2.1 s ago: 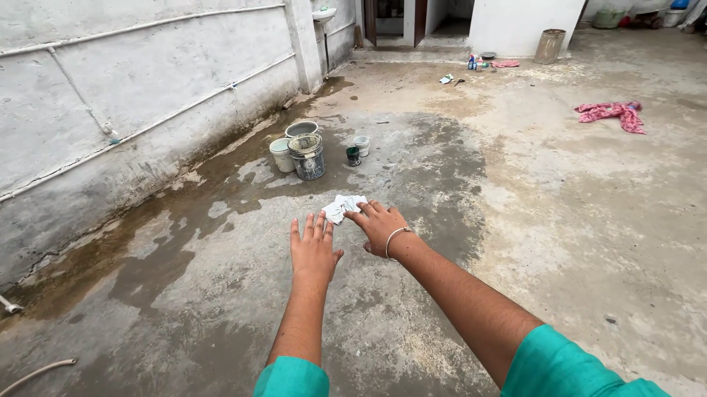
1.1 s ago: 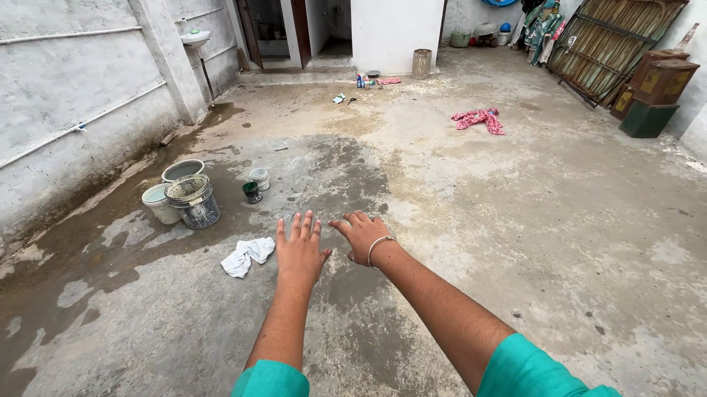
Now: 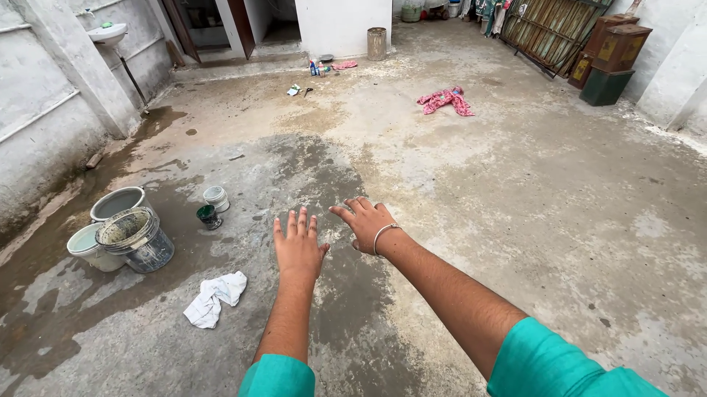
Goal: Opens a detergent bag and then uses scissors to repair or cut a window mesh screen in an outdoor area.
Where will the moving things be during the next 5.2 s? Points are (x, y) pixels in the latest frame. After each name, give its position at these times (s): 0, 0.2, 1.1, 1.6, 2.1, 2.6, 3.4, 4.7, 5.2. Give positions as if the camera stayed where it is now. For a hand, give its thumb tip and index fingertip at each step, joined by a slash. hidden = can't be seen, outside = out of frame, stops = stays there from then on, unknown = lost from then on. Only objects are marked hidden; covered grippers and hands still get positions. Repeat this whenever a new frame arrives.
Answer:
left hand: (327, 246)/(313, 217) (327, 231)/(314, 204) (337, 168)/(324, 150) (314, 140)/(301, 126) (287, 118)/(277, 106) (290, 97)/(281, 85) (300, 75)/(292, 66) (273, 48)/(266, 40) (271, 35)/(265, 28)
right hand: (356, 247)/(332, 209) (354, 232)/(332, 195) (359, 168)/(346, 137) (338, 142)/(325, 114) (310, 124)/(299, 97) (310, 100)/(300, 77) (316, 74)/(309, 52) (290, 50)/(284, 31) (287, 37)/(281, 19)

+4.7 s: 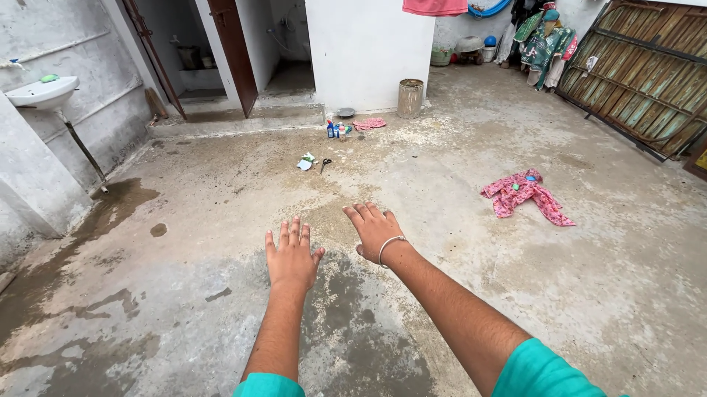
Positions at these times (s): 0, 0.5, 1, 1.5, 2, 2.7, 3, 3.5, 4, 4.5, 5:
left hand: (322, 248)/(306, 224) (312, 197)/(298, 178) (304, 180)/(291, 163) (299, 148)/(289, 134) (302, 130)/(294, 119) (313, 102)/(305, 93) (314, 97)/(306, 88) (311, 89)/(305, 83) (315, 81)/(310, 75) (320, 73)/(315, 68) (322, 72)/(316, 68)
right hand: (359, 250)/(347, 208) (343, 197)/(330, 163) (331, 181)/(319, 150) (315, 149)/(305, 123) (317, 131)/(310, 107) (331, 101)/(323, 80) (329, 91)/(321, 74) (328, 86)/(321, 70) (331, 79)/(324, 64) (334, 73)/(328, 58) (331, 71)/(325, 59)

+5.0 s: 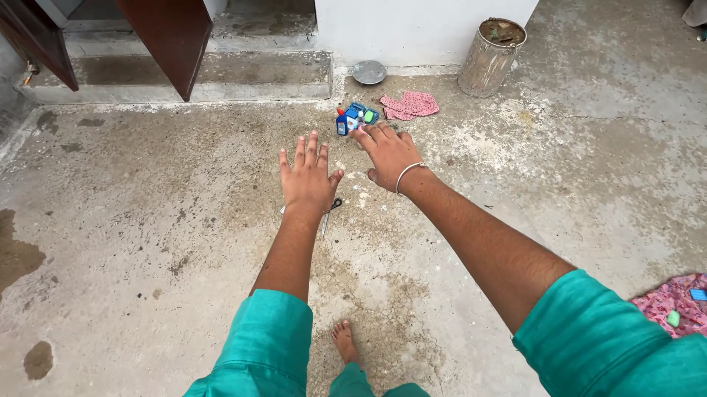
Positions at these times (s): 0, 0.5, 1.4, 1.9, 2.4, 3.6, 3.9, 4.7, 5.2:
left hand: (341, 170)/(325, 143) (327, 126)/(313, 104) (356, 62)/(338, 42) (361, 52)/(342, 33) (339, 39)/(322, 27) (335, 20)/(309, 17) (334, 45)/(308, 39) (332, 61)/(307, 58) (343, 58)/(320, 63)
right hand: (370, 174)/(353, 131) (355, 131)/(341, 89) (383, 62)/(366, 26) (386, 52)/(369, 20) (366, 38)/(347, 7) (345, 12)/outside (347, 35)/(320, 22) (344, 46)/(316, 35) (350, 47)/(323, 44)

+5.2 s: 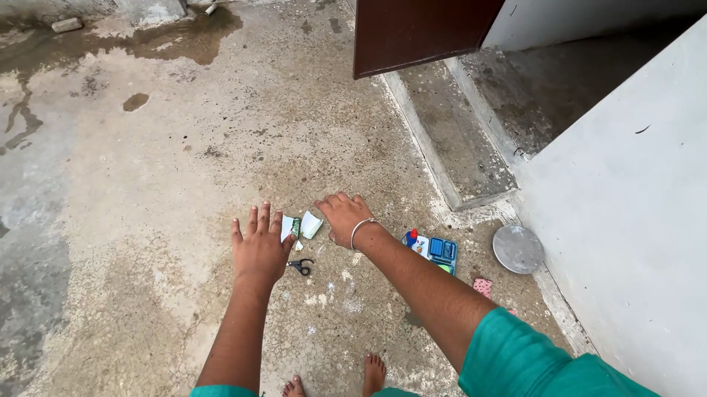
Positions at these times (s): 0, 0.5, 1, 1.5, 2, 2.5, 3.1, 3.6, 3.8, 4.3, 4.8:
black-handled scissors: (292, 264) (292, 264) (292, 264) (292, 264) (292, 264) (292, 264) (292, 264) (290, 265) (287, 255) (259, 233) (200, 193)
left hand: (293, 236)/(278, 210) (279, 238)/(265, 218) (265, 261)/(250, 236) (276, 256)/(262, 235) (291, 263)/(279, 247) (304, 283)/(296, 270) (307, 280)/(300, 271) (297, 272)/(294, 274) (291, 264)/(295, 270) (262, 240)/(268, 255) (199, 198)/(208, 226)
right hand: (333, 237)/(316, 202) (326, 234)/(309, 200) (314, 247)/(306, 215) (309, 243)/(303, 217) (314, 252)/(306, 229) (307, 270)/(302, 247) (305, 272)/(301, 263) (299, 274)/(303, 271) (293, 265)/(300, 263) (264, 248)/(269, 249) (207, 213)/(216, 211)

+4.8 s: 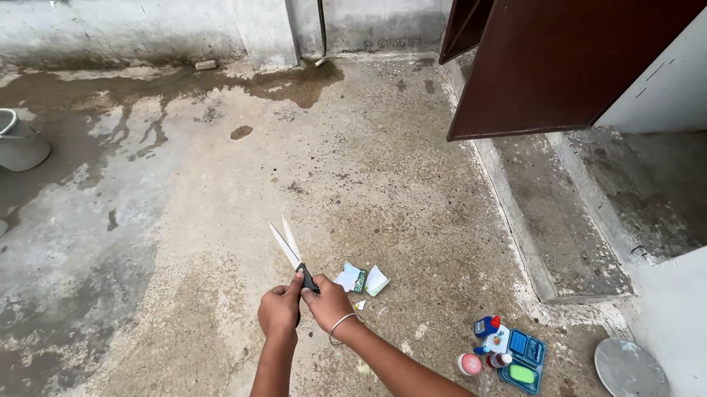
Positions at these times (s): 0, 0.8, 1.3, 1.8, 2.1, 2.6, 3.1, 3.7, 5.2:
black-handled scissors: (300, 267) (277, 244) (257, 246) (160, 268) (73, 274) outside outside outside outside
left hand: (300, 273)/(300, 301) (293, 249)/(289, 263) (279, 255)/(276, 264) (192, 267)/(199, 274) (116, 270)/(124, 280) (21, 238)/(23, 257) outside outside outside
right hand: (303, 289)/(310, 287) (282, 270)/(294, 260) (274, 265)/(277, 257) (188, 285)/(193, 276) (110, 285)/(114, 275) (4, 253)/(13, 242) outside outside outside

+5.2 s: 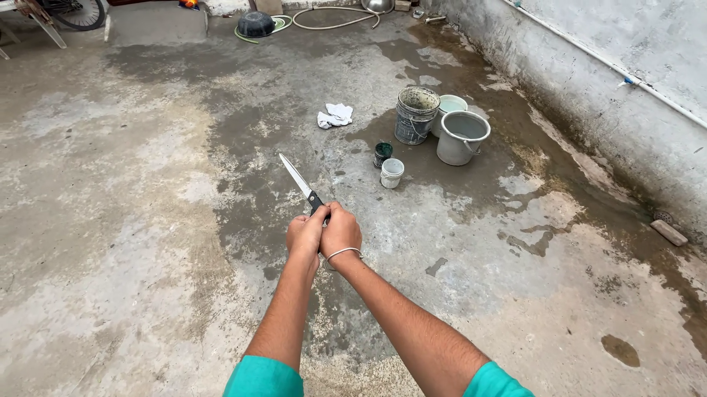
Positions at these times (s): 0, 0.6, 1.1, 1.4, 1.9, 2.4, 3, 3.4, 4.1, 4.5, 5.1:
black-handled scissors: (312, 196) (259, 135) (247, 89) (244, 62) (239, 34) (234, 14) outside outside outside outside outside
left hand: (326, 207)/(318, 223) (273, 145)/(268, 161) (259, 99)/(255, 113) (257, 71)/(251, 88) (251, 43)/(248, 59) (243, 22)/(240, 38) (233, 4)/(232, 20) outside/(233, 1) outside outside outside
right hand: (320, 217)/(325, 211) (266, 150)/(271, 145) (253, 107)/(260, 102) (250, 75)/(255, 69) (245, 45)/(250, 42) (239, 24)/(243, 22) (231, 6)/(234, 4) outside outside outside outside

